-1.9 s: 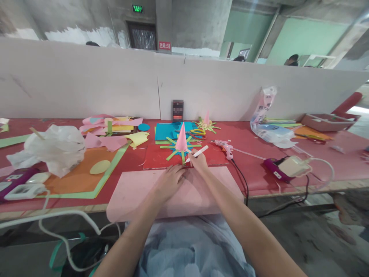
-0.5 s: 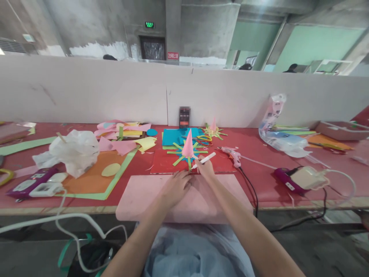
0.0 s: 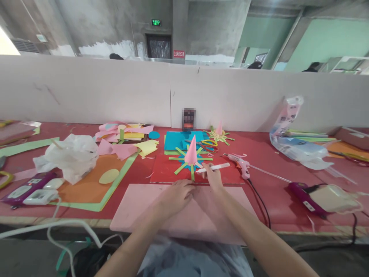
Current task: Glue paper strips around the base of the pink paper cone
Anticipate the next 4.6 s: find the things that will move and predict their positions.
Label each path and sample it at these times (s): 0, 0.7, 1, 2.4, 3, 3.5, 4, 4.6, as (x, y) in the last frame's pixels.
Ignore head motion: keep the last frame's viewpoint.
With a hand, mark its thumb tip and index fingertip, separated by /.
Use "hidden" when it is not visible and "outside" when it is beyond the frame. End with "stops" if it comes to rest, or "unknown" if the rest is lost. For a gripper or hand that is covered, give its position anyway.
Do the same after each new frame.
white pen: (213, 168) (240, 151) (244, 156) (216, 162) (211, 164) (206, 167) stops
pale yellow paper offcut: (146, 148) (146, 148) (146, 148) (146, 148) (146, 148) (146, 148) (150, 144) (171, 126)
left hand: (192, 192)/(197, 190) (195, 147)/(192, 141) (198, 158)/(200, 154) (193, 160)/(195, 151) (188, 160)/(186, 151) (181, 153)/(183, 147) (150, 148)/(148, 145) (164, 134)/(170, 131)
right hand: (203, 163)/(207, 172) (230, 140)/(229, 145) (236, 145)/(234, 150) (210, 155)/(209, 155) (204, 159)/(203, 157) (209, 165)/(202, 162) (205, 163)/(202, 161) (205, 163)/(201, 161)

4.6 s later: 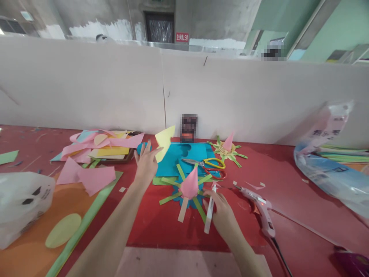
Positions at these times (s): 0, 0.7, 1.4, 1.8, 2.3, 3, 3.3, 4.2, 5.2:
white pen: (210, 209) (210, 209) (210, 213) (212, 211) (212, 211) (207, 216) (207, 216) (228, 203) (221, 202)
pale yellow paper offcut: (164, 142) (180, 156) stops
pink paper offcut: (97, 178) (132, 173) stops
left hand: (153, 156)/(162, 149) (152, 177)/(145, 168) (178, 205)/(180, 185) (169, 185)/(173, 180) (161, 178)/(166, 175) (181, 191)/(183, 180) (181, 188)/(184, 185) (200, 222)/(201, 230) (200, 235)/(202, 231)
right hand: (209, 201)/(204, 195) (209, 202)/(203, 196) (201, 213)/(201, 201) (208, 205)/(203, 198) (210, 205)/(204, 198) (213, 213)/(199, 205) (215, 214)/(201, 208) (212, 192)/(211, 203) (207, 194)/(208, 199)

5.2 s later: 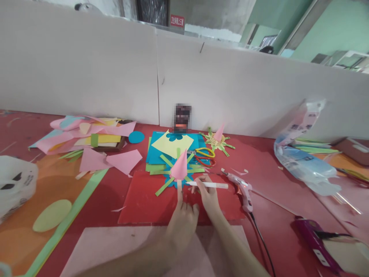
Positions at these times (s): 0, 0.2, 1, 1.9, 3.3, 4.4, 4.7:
pink paper cone with blue base and green strips: (179, 168) (179, 168) (179, 168) (179, 168) (181, 175) stops
white pen: (209, 185) (206, 184) (196, 183) (205, 181) (206, 182) (202, 184) (200, 185)
left hand: (189, 214)/(191, 211) (188, 215)/(191, 211) (188, 215)/(191, 213) (188, 216)/(190, 215) (172, 192)/(173, 190) (179, 198)/(174, 195) (181, 198)/(174, 195)
right hand: (197, 178)/(197, 183) (195, 179)/(198, 184) (187, 179)/(190, 185) (195, 176)/(198, 182) (198, 178)/(195, 185) (192, 182)/(195, 187) (187, 186)/(192, 189)

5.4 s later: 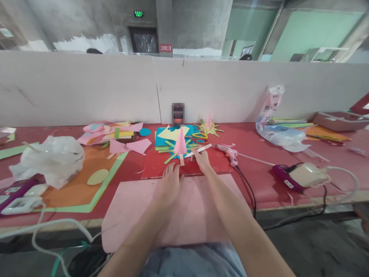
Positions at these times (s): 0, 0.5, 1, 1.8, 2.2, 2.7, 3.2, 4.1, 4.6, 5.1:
right hand: (192, 149)/(193, 153) (189, 152)/(192, 159) stops

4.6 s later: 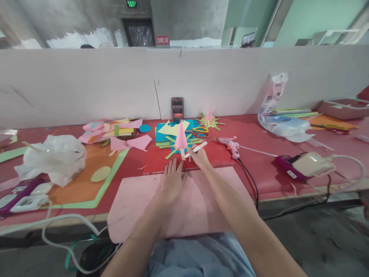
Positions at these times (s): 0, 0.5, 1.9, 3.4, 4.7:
white pen: (197, 149) (197, 149) (197, 149) (207, 146) (218, 146)
left hand: (183, 173)/(181, 161) (183, 173)/(181, 162) (183, 173)/(181, 162) (177, 148)/(176, 140) (181, 113)/(184, 113)
right hand: (188, 150)/(192, 154) (188, 148)/(193, 154) (188, 149)/(193, 154) (198, 142)/(202, 147) (213, 137)/(211, 141)

